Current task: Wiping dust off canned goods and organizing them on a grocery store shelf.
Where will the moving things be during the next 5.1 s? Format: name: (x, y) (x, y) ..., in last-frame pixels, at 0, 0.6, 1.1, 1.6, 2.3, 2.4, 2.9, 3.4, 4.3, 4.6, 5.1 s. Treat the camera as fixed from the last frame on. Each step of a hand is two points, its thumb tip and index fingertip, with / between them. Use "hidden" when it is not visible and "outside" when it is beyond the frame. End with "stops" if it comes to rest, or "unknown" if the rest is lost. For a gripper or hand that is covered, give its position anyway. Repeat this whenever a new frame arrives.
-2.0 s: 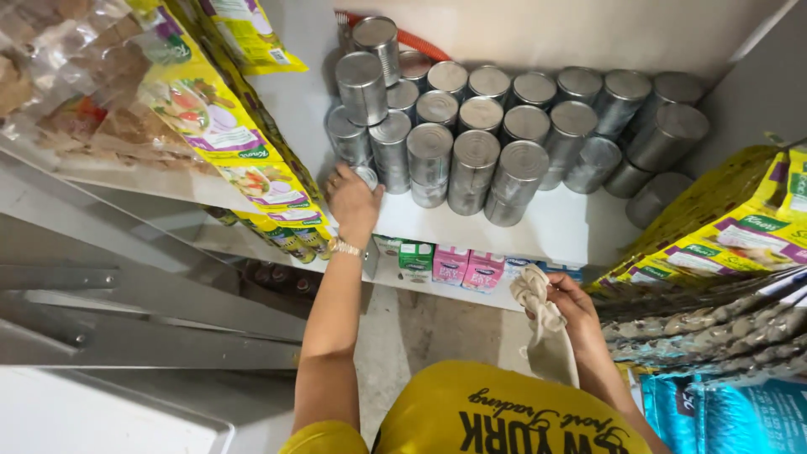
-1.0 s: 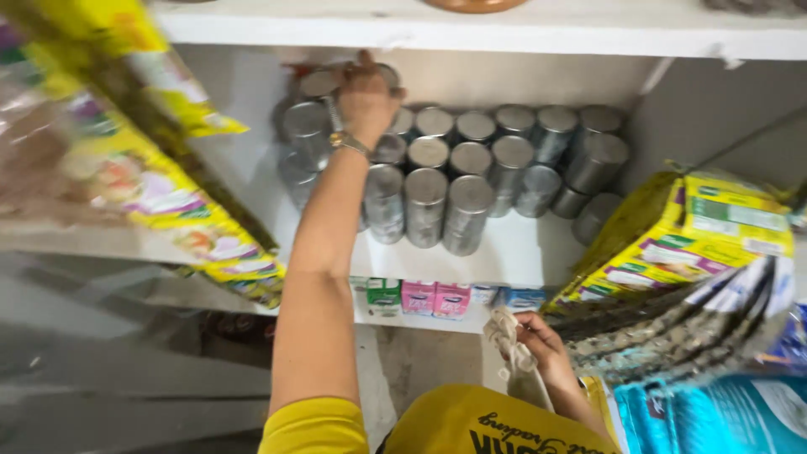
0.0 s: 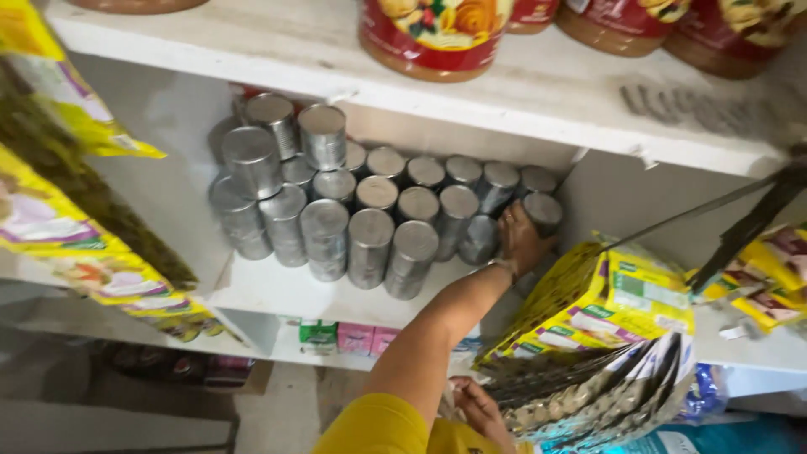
beige wiping cloth: (451, 404) (440, 406) (395, 371) (374, 388) (385, 363) (370, 377) (394, 378) (408, 389) (418, 403) (423, 409) (410, 437)
unlabeled silver can: (540, 217) (509, 263) (385, 391) (359, 392) (378, 395) (369, 383) (360, 364) (377, 383) (368, 347) (368, 354) (349, 335)
left hand: (558, 238)/(516, 197) (514, 293)/(487, 236) (411, 403)/(386, 346) (381, 401)/(359, 343) (397, 404)/(374, 344) (395, 395)/(373, 340) (383, 373)/(355, 325) (396, 390)/(379, 340) (392, 362)/(349, 304) (389, 374)/(350, 316) (373, 354)/(331, 296)
right hand: (458, 399)/(450, 387) (444, 408)/(441, 393) (391, 377)/(392, 355) (374, 387)/(371, 380) (385, 374)/(381, 363) (381, 387)/(376, 377) (397, 387)/(394, 363) (427, 368)/(417, 339) (415, 350)/(399, 341) (410, 356)/(394, 345) (412, 392)/(388, 369)

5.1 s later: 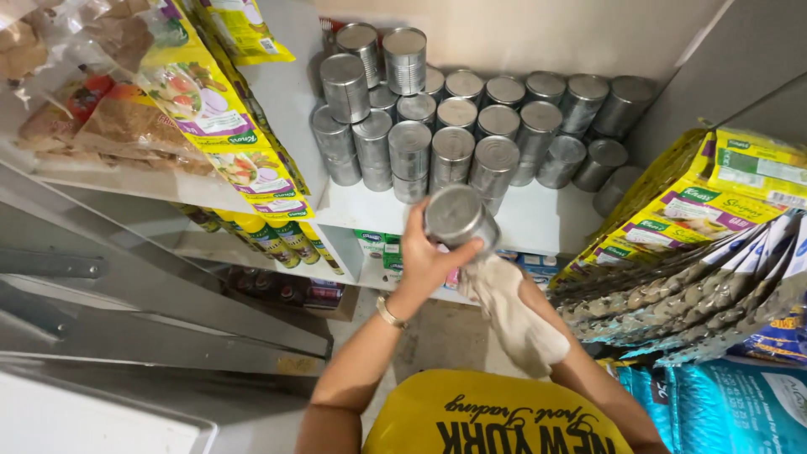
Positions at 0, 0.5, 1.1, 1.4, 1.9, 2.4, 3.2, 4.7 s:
beige wiping cloth: (511, 313) (551, 333) (540, 336) (528, 321) (539, 335) (548, 321) (553, 261) (521, 274)
unlabeled silver can: (460, 222) (395, 85) (400, 96) stops
unlabeled silver can: (560, 161) (560, 161) (560, 161) (570, 163) (558, 163) (557, 215) (531, 264) (480, 266)
left hand: (478, 244)/(438, 198) (417, 103)/(369, 68) (481, 126)/(455, 76) (570, 184)/(571, 171) (565, 166)/(560, 156) (555, 240)/(550, 190) (533, 295)/(521, 240) (489, 294)/(461, 244)
right hand: (515, 274)/(489, 260) (545, 282)/(526, 287) (541, 296)/(530, 289) (523, 316)/(517, 303) (537, 319)/(527, 316) (541, 319)/(536, 305) (543, 257)/(549, 239) (518, 269)/(515, 260)

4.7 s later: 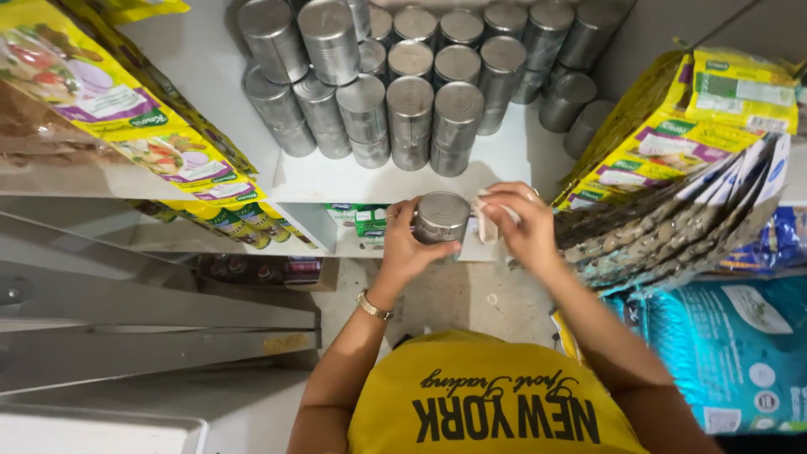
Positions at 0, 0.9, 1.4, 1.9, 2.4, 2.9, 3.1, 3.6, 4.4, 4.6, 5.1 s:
beige wiping cloth: (485, 221) (487, 275) (530, 313) (520, 299) (511, 284) (500, 268) (505, 312) (541, 319) (527, 306) (521, 256) (477, 203)
unlabeled silver can: (441, 219) (470, 218) (332, 170) (301, 151) stops
unlabeled silver can: (567, 101) (567, 101) (567, 101) (567, 101) (567, 101) (567, 101) (567, 101) (555, 100) (526, 145) (480, 201) (456, 228)
left hand: (456, 246)/(423, 197) (465, 222)/(463, 212) (367, 184)/(318, 169) (334, 163)/(284, 156) (452, 265)/(449, 233) (477, 271)/(482, 245) (510, 220)/(521, 196) (559, 125)/(537, 81) (535, 171)/(513, 126) (491, 227)/(471, 174) (465, 248)/(446, 193)
right hand: (482, 216)/(479, 207) (498, 202)/(472, 192) (529, 303)/(522, 297) unknown

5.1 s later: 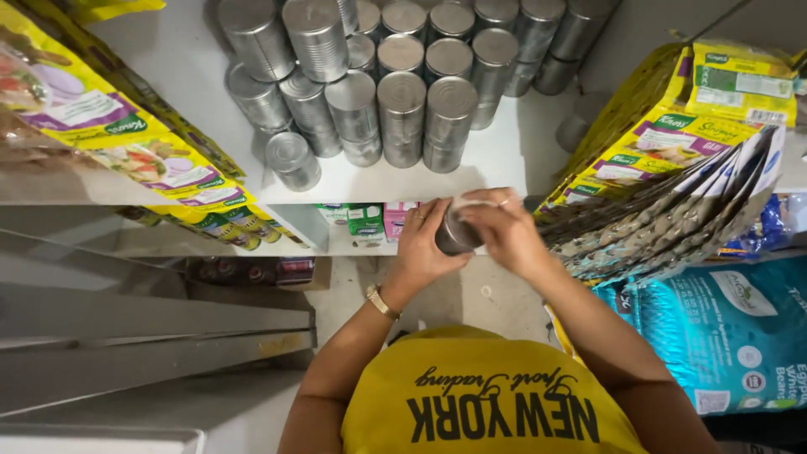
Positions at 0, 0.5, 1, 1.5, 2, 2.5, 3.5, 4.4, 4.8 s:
beige wiping cloth: (479, 206) (468, 218) (478, 245) (468, 261) (453, 272) (492, 282) (585, 324) (447, 231) (449, 245)
unlabeled silver can: (458, 231) (442, 225) (457, 230) (442, 222) (373, 200) (331, 167) stops
unlabeled silver can: (577, 127) (577, 127) (577, 127) (577, 127) (577, 127) (577, 127) (573, 117) (434, 233) (426, 239)
left hand: (467, 250)/(447, 195) (457, 249)/(432, 196) (454, 229)/(450, 205) (442, 226)/(433, 212) (398, 210)/(362, 194) (359, 175)/(304, 167) (577, 136)/(565, 98) (450, 251)/(423, 207) (437, 262)/(416, 215)
right hand: (473, 224)/(464, 213) (470, 243)/(464, 238) (486, 214)/(478, 193) (490, 220)/(470, 211) (453, 249)/(441, 235) (498, 258)/(488, 243) (579, 326)/(577, 313) (467, 242)/(444, 227) (462, 254)/(443, 243)

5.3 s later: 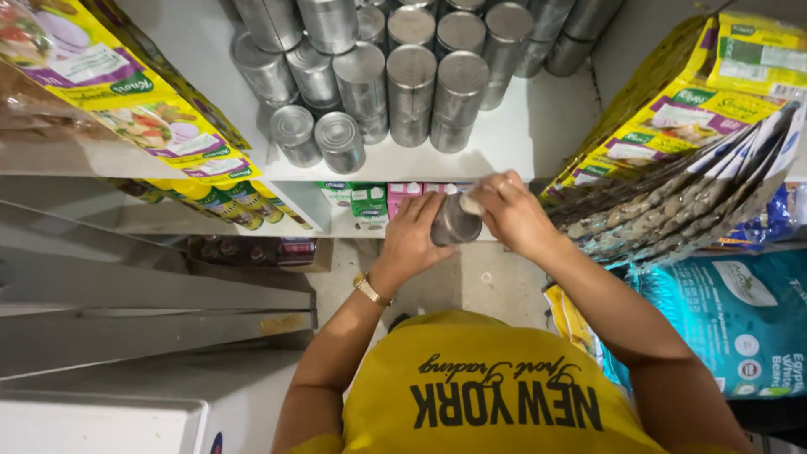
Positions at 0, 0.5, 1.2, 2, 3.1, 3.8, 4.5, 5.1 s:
beige wiping cloth: (473, 202) (471, 213) (491, 239) (481, 258) (584, 314) (618, 345) (564, 266) (459, 210)
unlabeled silver can: (455, 221) (438, 209) (464, 227) (403, 162) (386, 146) stops
unlabeled silver can: (593, 16) (593, 16) (593, 16) (593, 16) (593, 16) (594, 19) (491, 185) (442, 227)
left hand: (453, 247)/(440, 192) (455, 239)/(428, 193) (459, 232)/(457, 212) (429, 180)/(382, 153) (591, 36)/(600, 14) (590, 33)/outside (510, 214)/(481, 152) (462, 249)/(432, 191)
right hand: (487, 224)/(468, 206) (473, 224)/(469, 205) (493, 202)/(471, 192) (482, 235)/(467, 235) (608, 338)/(609, 336) (665, 361)/(664, 347) (627, 265)/(627, 258) (485, 232)/(461, 211)

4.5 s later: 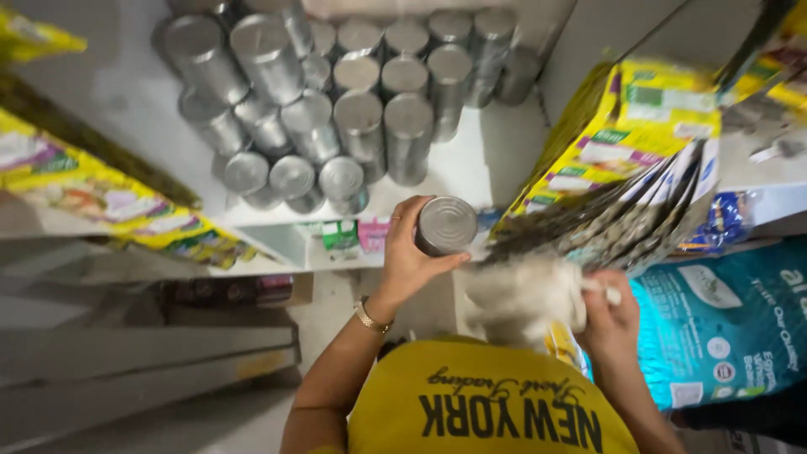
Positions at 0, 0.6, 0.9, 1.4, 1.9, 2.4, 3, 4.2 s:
beige wiping cloth: (527, 298) (415, 255) (413, 249) (440, 262) (435, 307) (437, 314) (430, 304) (496, 293)
unlabeled silver can: (445, 227) (400, 271) (405, 264) (407, 260) (439, 257) (427, 253) (409, 227) hidden
left hand: (465, 255)/(432, 197) (422, 292)/(386, 238) (426, 286)/(394, 233) (426, 288)/(394, 230) (426, 254)/(418, 230) (428, 259)/(413, 233) (427, 247)/(380, 198) (395, 74)/(369, 3)
right hand: (586, 295)/(587, 287) (443, 274)/(415, 257) (433, 273)/(411, 259) (466, 274)/(435, 257) (476, 240)/(459, 219) (461, 240)/(435, 235) (447, 252)/(435, 237) (507, 274)/(494, 263)

